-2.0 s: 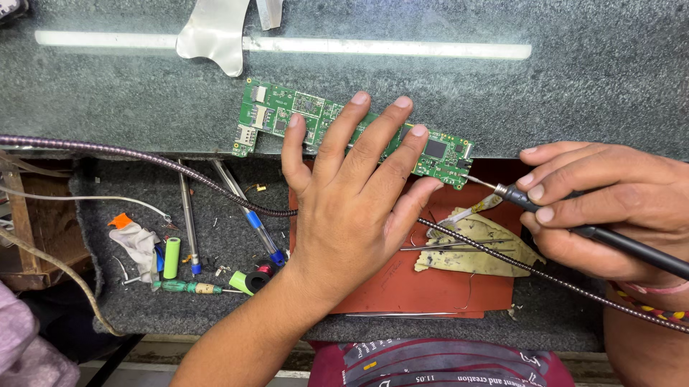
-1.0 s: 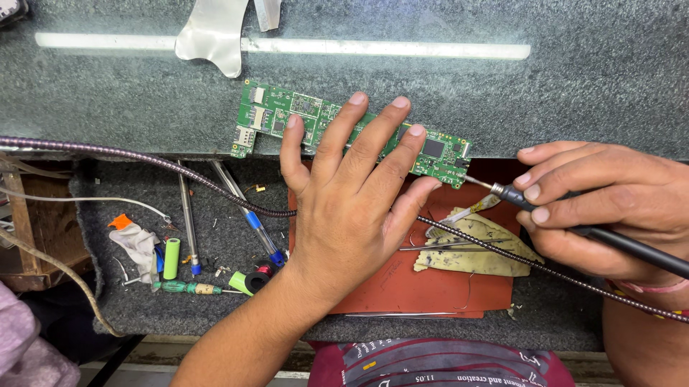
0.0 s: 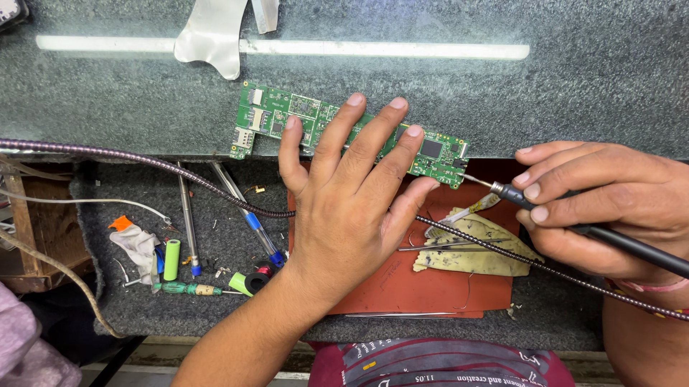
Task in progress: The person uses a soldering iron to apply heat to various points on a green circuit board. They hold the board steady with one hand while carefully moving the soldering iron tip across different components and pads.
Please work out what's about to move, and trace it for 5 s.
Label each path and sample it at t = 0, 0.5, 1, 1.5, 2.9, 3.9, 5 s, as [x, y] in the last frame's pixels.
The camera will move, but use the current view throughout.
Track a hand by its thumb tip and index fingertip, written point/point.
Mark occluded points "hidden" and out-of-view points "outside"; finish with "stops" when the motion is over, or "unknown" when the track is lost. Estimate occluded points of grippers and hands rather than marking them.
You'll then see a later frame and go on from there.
black soldering iron: [585, 229] [585, 228] [591, 226] [590, 226] [574, 228] [573, 227] [588, 209]
left hand: [432, 187]/[415, 135] [433, 187]/[415, 135] [438, 192]/[416, 135] [442, 194]/[416, 138] [440, 190]/[414, 137] [434, 187]/[417, 137] [423, 177]/[408, 137]
right hand: [530, 225]/[543, 217] [530, 224]/[545, 215] [539, 219]/[560, 212] [533, 219]/[560, 215] [519, 225]/[533, 216] [521, 225]/[531, 214] [528, 200]/[553, 191]

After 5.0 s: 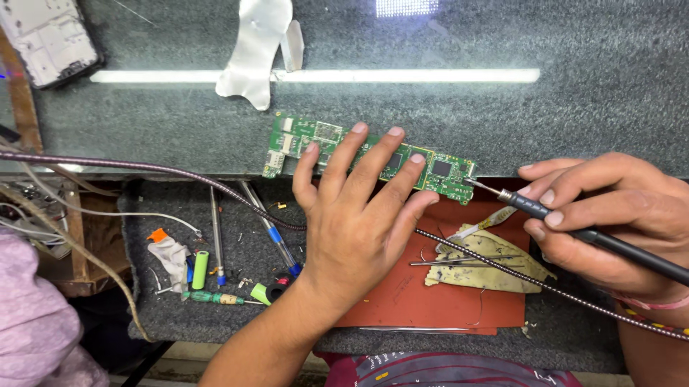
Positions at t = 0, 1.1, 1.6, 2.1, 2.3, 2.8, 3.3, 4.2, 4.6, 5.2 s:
black soldering iron: [587, 235] [604, 259] [599, 258] [588, 254] [590, 254] [586, 248] stops
right hand: [531, 225]/[553, 218] [521, 246]/[538, 237] [514, 243]/[530, 235] [515, 245]/[530, 234] [514, 241]/[529, 232] [513, 239]/[528, 228] stops

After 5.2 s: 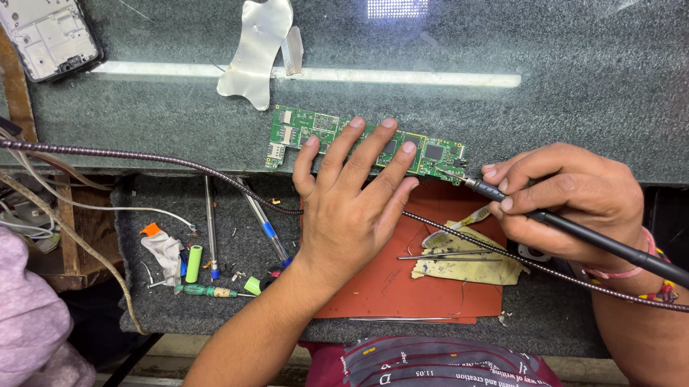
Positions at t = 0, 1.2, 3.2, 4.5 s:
right hand: [495, 216]/[511, 208] [495, 216]/[509, 205] [491, 217]/[500, 203] [490, 216]/[498, 202]

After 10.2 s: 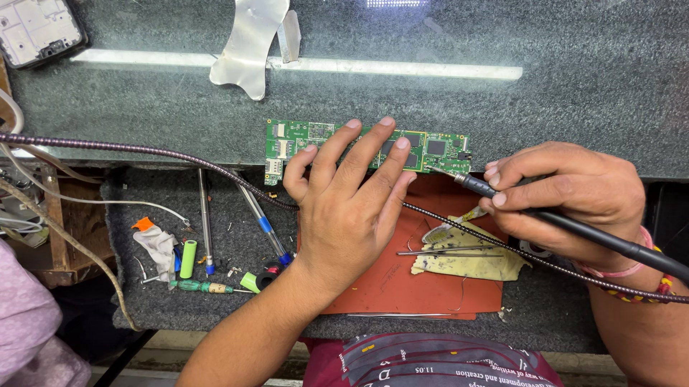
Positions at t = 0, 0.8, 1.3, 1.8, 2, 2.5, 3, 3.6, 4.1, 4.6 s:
black soldering iron: [548, 217] [568, 225] [495, 262] [510, 258] [524, 244] [548, 256] [543, 221] stops
right hand: [491, 212]/[502, 201] [519, 212]/[538, 211] [460, 237]/[464, 230] [467, 237]/[477, 230] [478, 219]/[496, 219] [502, 234]/[523, 230] [485, 206]/[499, 199] [481, 209]/[491, 199] stops

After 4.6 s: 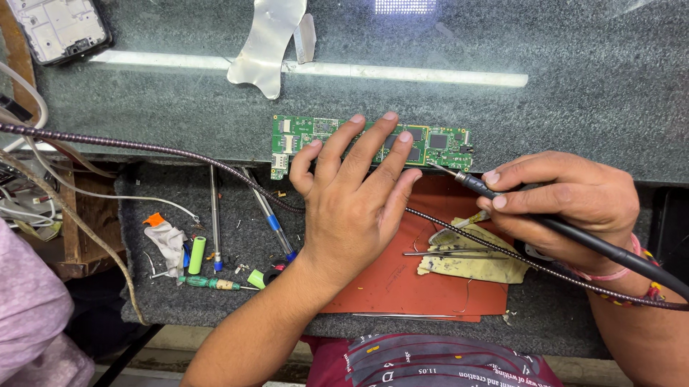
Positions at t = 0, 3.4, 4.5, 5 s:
black soldering iron: [546, 220] [545, 221] [554, 218] [524, 255]
right hand: [489, 210]/[498, 199] [490, 212]/[498, 202] [499, 209]/[514, 201] [481, 232]/[495, 230]

